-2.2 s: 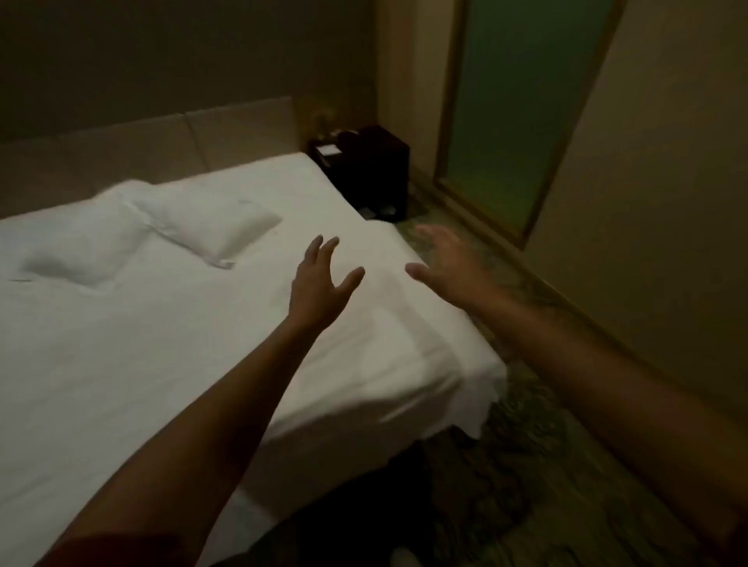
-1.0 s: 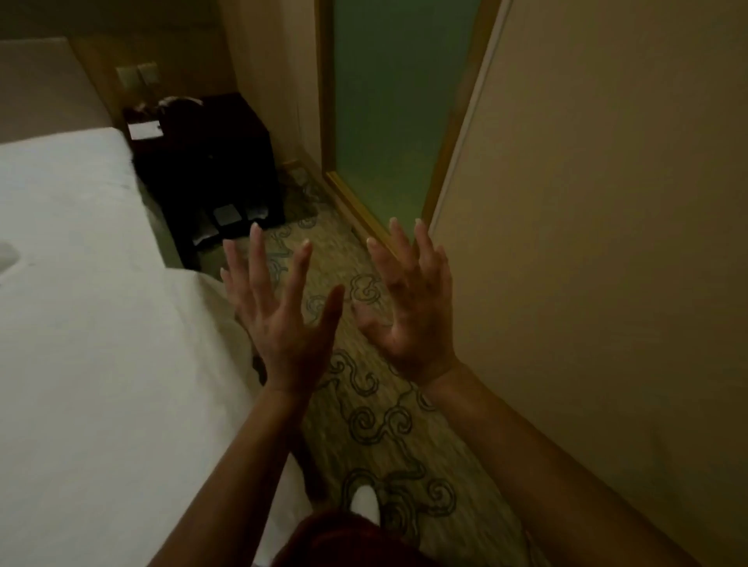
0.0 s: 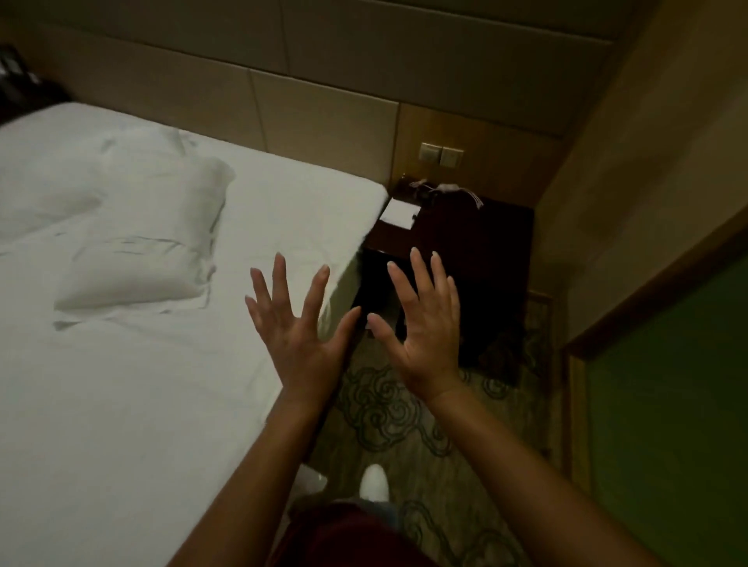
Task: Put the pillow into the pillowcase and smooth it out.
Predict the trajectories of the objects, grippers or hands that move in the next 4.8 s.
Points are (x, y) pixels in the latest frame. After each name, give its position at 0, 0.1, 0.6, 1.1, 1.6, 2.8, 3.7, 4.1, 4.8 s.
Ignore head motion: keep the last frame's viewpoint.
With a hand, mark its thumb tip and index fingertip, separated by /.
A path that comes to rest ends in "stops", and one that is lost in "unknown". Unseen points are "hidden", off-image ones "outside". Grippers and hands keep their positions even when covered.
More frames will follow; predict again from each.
white pillow with brown stripe: (152, 228) (152, 228) (152, 228) (152, 228) (152, 228) (213, 187) (268, 109) (295, 107) (346, 96)
left hand: (358, 299)/(323, 257) (371, 220)/(342, 182) (290, 127)/(259, 105) (205, 158)/(176, 148) (216, 261)/(191, 266) (196, 256)/(190, 270) (299, 143)/(301, 144) (284, 115)/(270, 131) (315, 98)/(312, 107)
right hand: (374, 305)/(395, 256) (387, 234)/(402, 196) (298, 124)/(299, 98) (215, 169)/(209, 149) (206, 255)/(188, 236) (285, 204)/(290, 210) (286, 145)/(286, 132) (328, 132)/(318, 127) (382, 102)/(386, 103)

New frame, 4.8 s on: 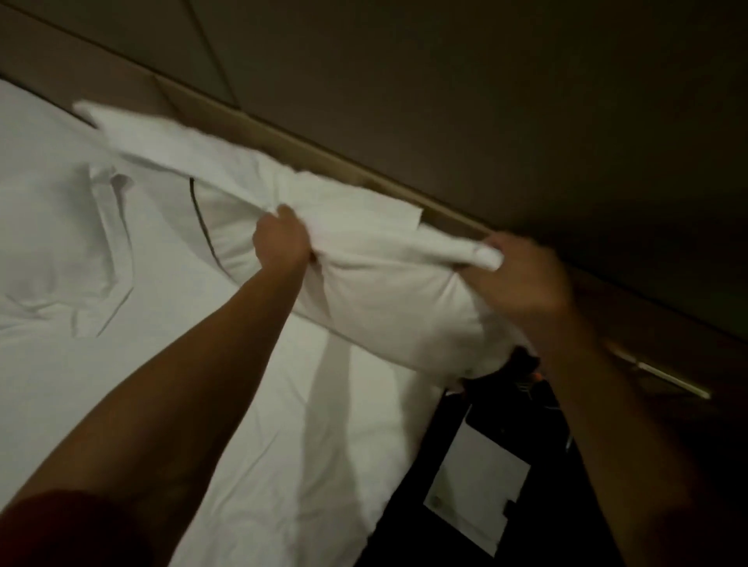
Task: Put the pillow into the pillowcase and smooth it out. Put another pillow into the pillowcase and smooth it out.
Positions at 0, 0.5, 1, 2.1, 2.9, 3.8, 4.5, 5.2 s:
white pillow with brown stripe: (339, 269) (357, 278) (369, 290) (365, 293) (379, 257) stops
left hand: (272, 211)/(272, 220) (301, 184)/(296, 199) (314, 213)/(308, 219) (331, 230)/(344, 251) outside unknown
right hand: (462, 265)/(476, 254) (515, 297)/(530, 306) (536, 310)/(549, 300) (549, 325)/(558, 305) unknown

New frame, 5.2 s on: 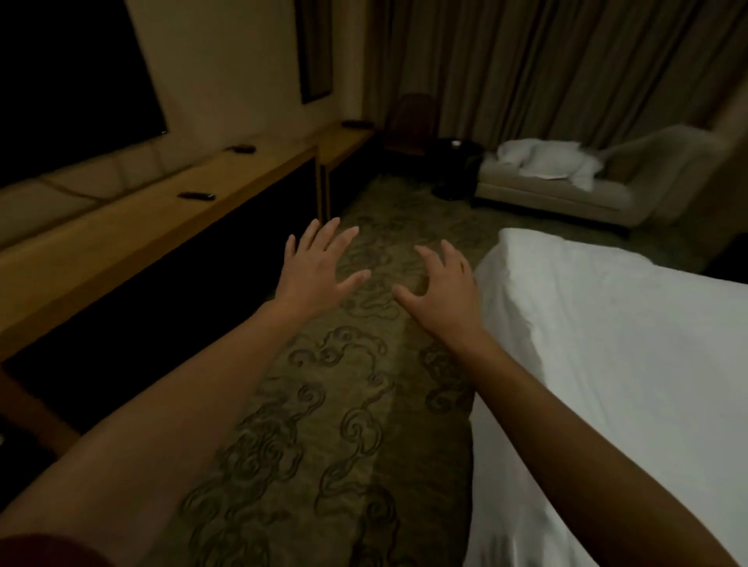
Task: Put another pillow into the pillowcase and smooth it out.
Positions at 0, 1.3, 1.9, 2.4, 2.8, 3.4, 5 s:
left hand: (369, 268)/(355, 223) (521, 108)/(526, 98) (600, 99)/(610, 91) (690, 117)/(706, 110) outside outside outside
right hand: (396, 282)/(421, 241) (537, 113)/(556, 105) (610, 103)/(629, 99) (688, 114)/(708, 111) outside outside outside

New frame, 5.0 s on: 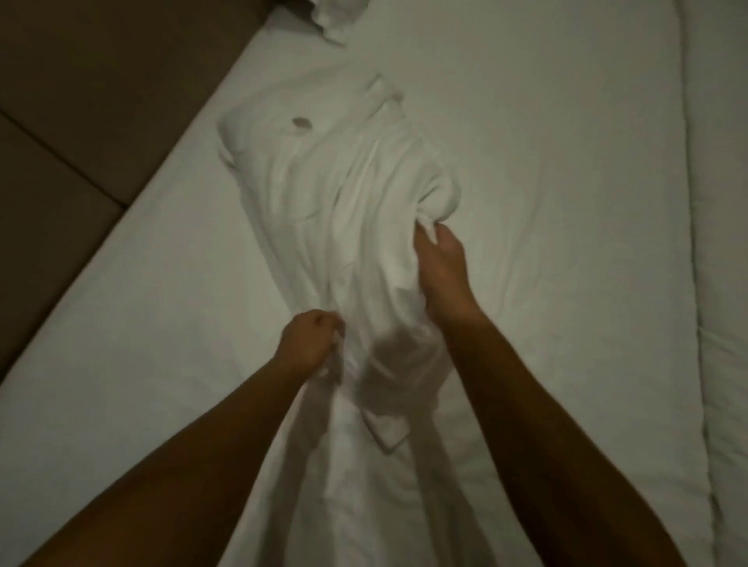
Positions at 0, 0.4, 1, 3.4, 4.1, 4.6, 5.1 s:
white pillow with brown stripe: (345, 234) (110, 222) (63, 270) outside outside outside outside
left hand: (334, 317)/(342, 326) (11, 183)/(89, 245) outside outside outside outside outside
right hand: (410, 222)/(407, 225) outside outside outside outside outside outside

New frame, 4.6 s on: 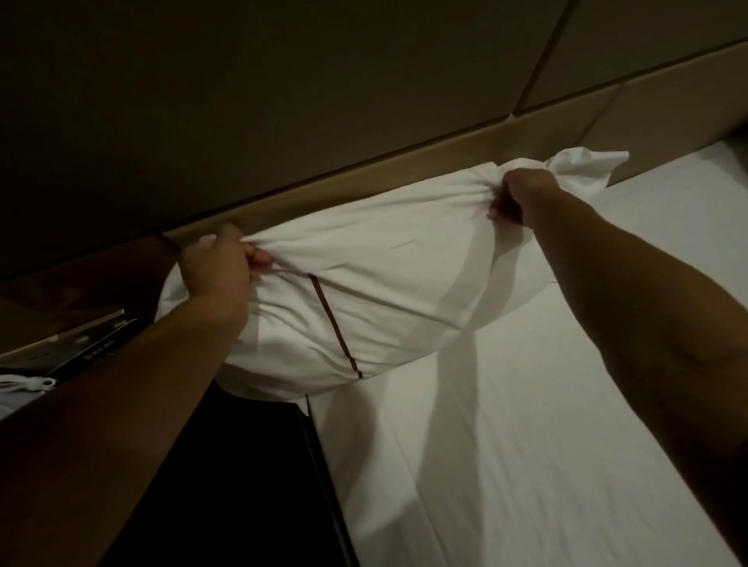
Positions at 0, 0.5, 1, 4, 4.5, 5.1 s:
white pillow with brown stripe: (392, 278) (381, 278) (402, 295) (552, 222) (563, 220) (566, 220)
left hand: (239, 233)/(252, 251) (202, 243)/(213, 258) (293, 280)/(267, 252) (487, 278)/(465, 288) (451, 247)/(439, 205) (483, 186)/(475, 176)
right hand: (503, 181)/(496, 188) (551, 156)/(553, 165) (645, 178)/(663, 164) (693, 152)/(697, 152) (681, 162)/(670, 174) (663, 172)/(673, 174)

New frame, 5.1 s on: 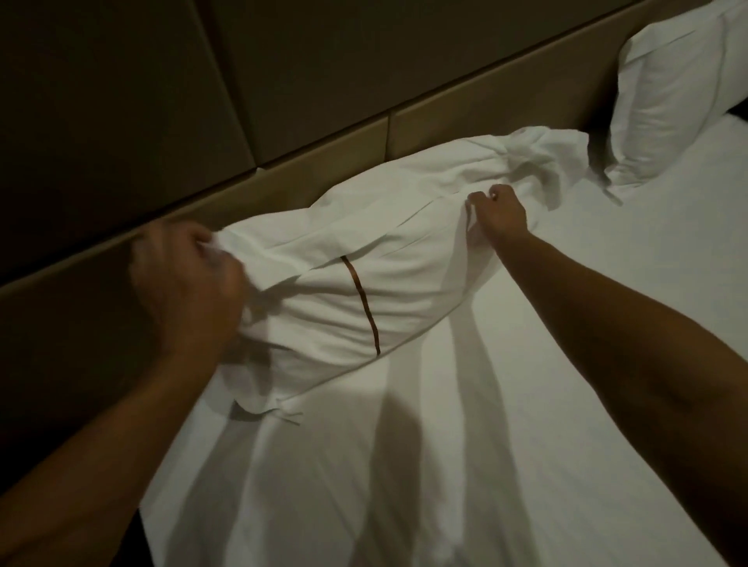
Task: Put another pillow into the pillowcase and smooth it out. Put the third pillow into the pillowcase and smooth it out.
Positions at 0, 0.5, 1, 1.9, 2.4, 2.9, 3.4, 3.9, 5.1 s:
white pillow with brown stripe: (392, 257) (376, 270) (368, 268) (369, 269) (366, 286) (366, 286) (366, 286) hidden hidden
left hand: (222, 258)/(213, 247) (382, 225)/(360, 203) (358, 214)/(338, 209) (358, 221)/(335, 214) (353, 222)/(298, 153) unknown
right hand: (474, 193)/(491, 191) (530, 136)/(524, 156) (521, 114)/(519, 129) (514, 117)/(506, 137) (636, 138)/(620, 137) unknown

